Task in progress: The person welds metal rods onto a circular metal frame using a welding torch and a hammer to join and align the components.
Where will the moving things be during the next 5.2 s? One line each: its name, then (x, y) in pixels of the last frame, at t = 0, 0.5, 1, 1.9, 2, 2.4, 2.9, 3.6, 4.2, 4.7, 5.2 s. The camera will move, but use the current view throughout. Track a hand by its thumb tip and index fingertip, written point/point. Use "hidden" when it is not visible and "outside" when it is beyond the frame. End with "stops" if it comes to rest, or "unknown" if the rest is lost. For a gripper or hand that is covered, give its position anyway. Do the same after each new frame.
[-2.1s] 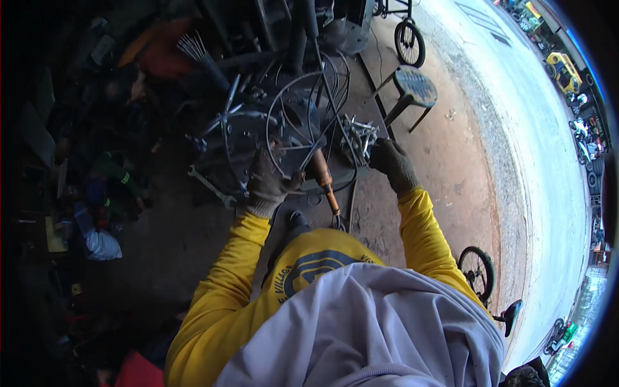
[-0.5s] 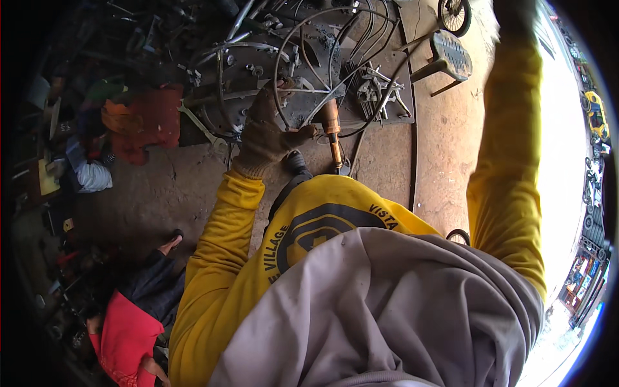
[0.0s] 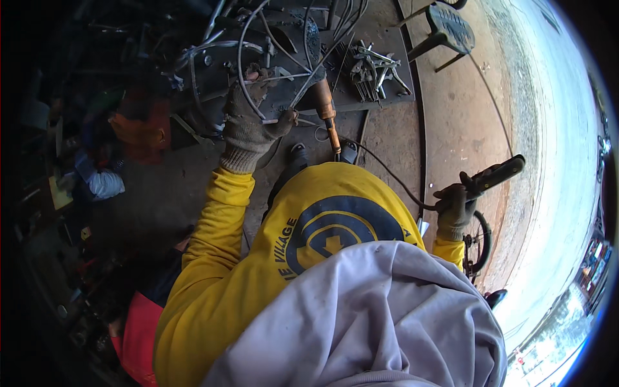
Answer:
circular metal rod frame: (295, 56) (301, 65) (301, 67) (298, 69) (300, 70) (299, 70) stops
welding electrode holder: (491, 176) (431, 203) (413, 193) (411, 192) (410, 191) (413, 191) (412, 193) (409, 190) stops
left hand: (300, 115)/(263, 74) (304, 116)/(277, 73) (302, 114)/(281, 75) (298, 115)/(269, 66) (297, 112)/(268, 67) (299, 112)/(276, 70) (301, 114)/(283, 73) (301, 115)/(279, 72) (294, 119)/(267, 67) (298, 112)/(282, 71) (296, 113)/(267, 66)
right hand: (460, 185)/(462, 171) (399, 218)/(410, 203) (387, 211)/(398, 195) (386, 210)/(396, 197) (387, 210)/(397, 196) (387, 210)/(398, 196) (386, 212)/(397, 195) (382, 209)/(394, 194) stops

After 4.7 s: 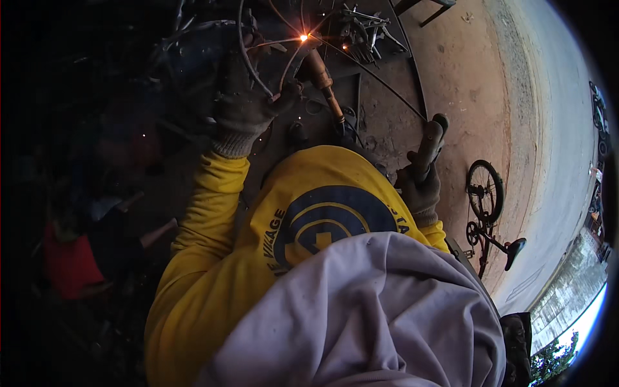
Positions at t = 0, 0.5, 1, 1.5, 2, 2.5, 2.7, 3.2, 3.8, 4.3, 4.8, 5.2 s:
circular metal rod frame: (288, 39) (286, 38) (286, 37) (292, 35) (294, 11) (305, 6) (298, 7) outside (116, 208) (154, 232) (146, 211) (127, 199)
welding electrode holder: (428, 147) (426, 147) (426, 147) (457, 149) (546, 36) hidden hidden hidden hidden hidden hidden hidden
left hand: (299, 85)/(271, 44) (296, 88)/(252, 42) (302, 88)/(254, 41) (301, 87)/(269, 43) (303, 83)/(268, 43) (309, 76)/(252, 33) (312, 77)/(250, 33) (305, 85)/(231, 49) (141, 248)/(123, 234) (178, 260)/(156, 256) (168, 247)/(146, 239) (148, 240)/(129, 227)
right hand: (405, 171)/(412, 154) (403, 171)/(411, 154) (403, 171)/(410, 155) (418, 167)/(430, 149) (523, 29)/(518, 26) unknown

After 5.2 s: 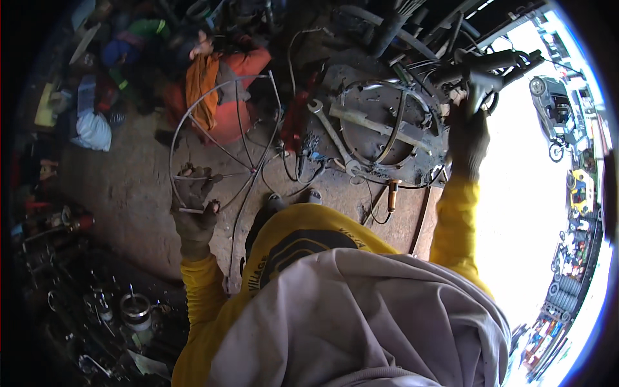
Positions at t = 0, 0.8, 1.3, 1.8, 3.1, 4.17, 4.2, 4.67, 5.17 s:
circular metal rod frame: (227, 140) (380, 160) (469, 265) (516, 227) (491, 28) (487, 27) (487, 28) (494, 31) (490, 32)
metal hammer: (478, 92) (345, 298) (377, 314) (427, 293) (511, 126) (485, 34) (483, 34) (488, 30) (487, 29)
left hand: (217, 202)/(190, 168) (307, 214)/(326, 142) (444, 277)/(455, 245) (501, 238)/(503, 214) (490, 31)/(487, 22) (493, 38)/(480, 21) (494, 37)/(480, 20) (494, 29)/(488, 17) (489, 32)/(483, 17)
right hand: (452, 103)/(460, 108) (336, 301)/(337, 305) (370, 316)/(366, 320) (419, 297)/(416, 300) (510, 130)/(509, 133) (490, 46)/(487, 43) (488, 46)/(485, 44) (492, 41)/(488, 37) (491, 41)/(487, 36)

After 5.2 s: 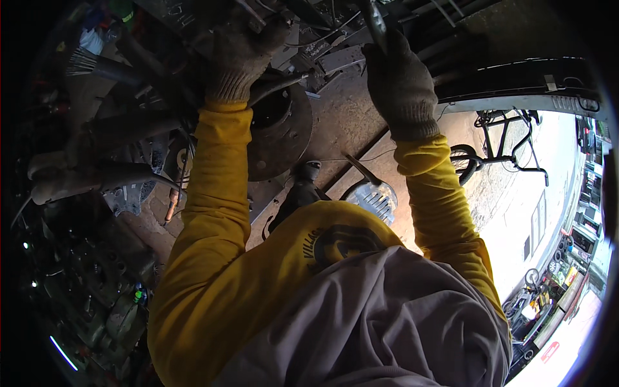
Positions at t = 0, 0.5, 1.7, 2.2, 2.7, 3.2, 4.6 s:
circular metal rod frame: (305, 19) (309, 22) (415, 138) (385, 127) (375, 87) (358, 72) (346, 62)
metal hammer: (374, 24) (376, 28) (541, 151) (492, 95) (421, 13) (440, 38) (383, 14)
left hand: (290, 19)/outside (296, 24)/outside (328, 62)/(366, 85) (335, 136)/(329, 121) (366, 123)/(328, 83) (360, 104)/(315, 85) (348, 95)/(314, 90)
right hand: (364, 52)/(378, 44) (371, 53)/(386, 40) (511, 136)/(514, 112) (467, 101)/(463, 86) (407, 27)/(418, 29) (423, 48)/(426, 50) (376, 40)/(386, 26)

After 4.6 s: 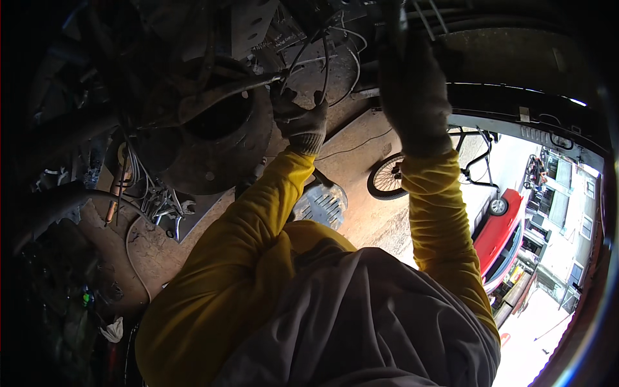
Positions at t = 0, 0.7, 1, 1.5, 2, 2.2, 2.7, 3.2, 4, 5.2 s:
circular metal rod frame: (322, 60) (323, 62) (316, 62) (321, 59) (326, 59) (325, 59) (324, 59) (363, 105) (343, 249) (110, 324)
metal hammer: (398, 24) (380, 32) (363, 40) (435, 26) (416, 43) (433, 31) (424, 26) (467, 100) (420, 239) (180, 271)
left hand: (317, 97)/(281, 86) (319, 92)/(279, 89) (316, 93)/(284, 89) (318, 91)/(282, 86) (320, 94)/(279, 82) (317, 95)/(279, 84) (320, 93)/(287, 88) (336, 133)/(301, 99) (299, 246)/(289, 225) (122, 327)/(94, 335)
right hand: (379, 51)/(394, 37) (370, 61)/(379, 38) (367, 64)/(374, 50) (409, 44)/(416, 26) (388, 75)/(405, 54) (403, 63)/(408, 42) (385, 53)/(395, 36) (439, 119)/(441, 118) (395, 247)/(396, 234) (178, 279)/(186, 274)

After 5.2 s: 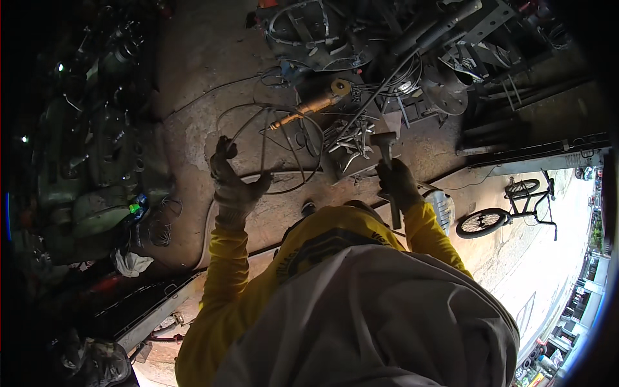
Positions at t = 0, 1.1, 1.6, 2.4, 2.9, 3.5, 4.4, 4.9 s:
circular metal rod frame: (269, 147) (197, 75) (226, 40) outside outside outside outside outside
metal hammer: (386, 155) (361, 39) hidden hidden hidden hidden hidden hidden
left hand: (265, 173)/(228, 138) (188, 99)/(168, 64) (213, 64)/(207, 23) (259, 30)/(253, 1) (256, 22)/(261, 5) outside (264, 5)/outside (261, 6)/outside
right hand: (380, 161)/(381, 166) (359, 40)/(374, 41) (220, 60)/(261, 39) (254, 10)/(281, 13) outside/(272, 4) outside outside/(281, 3) outside/(280, 2)

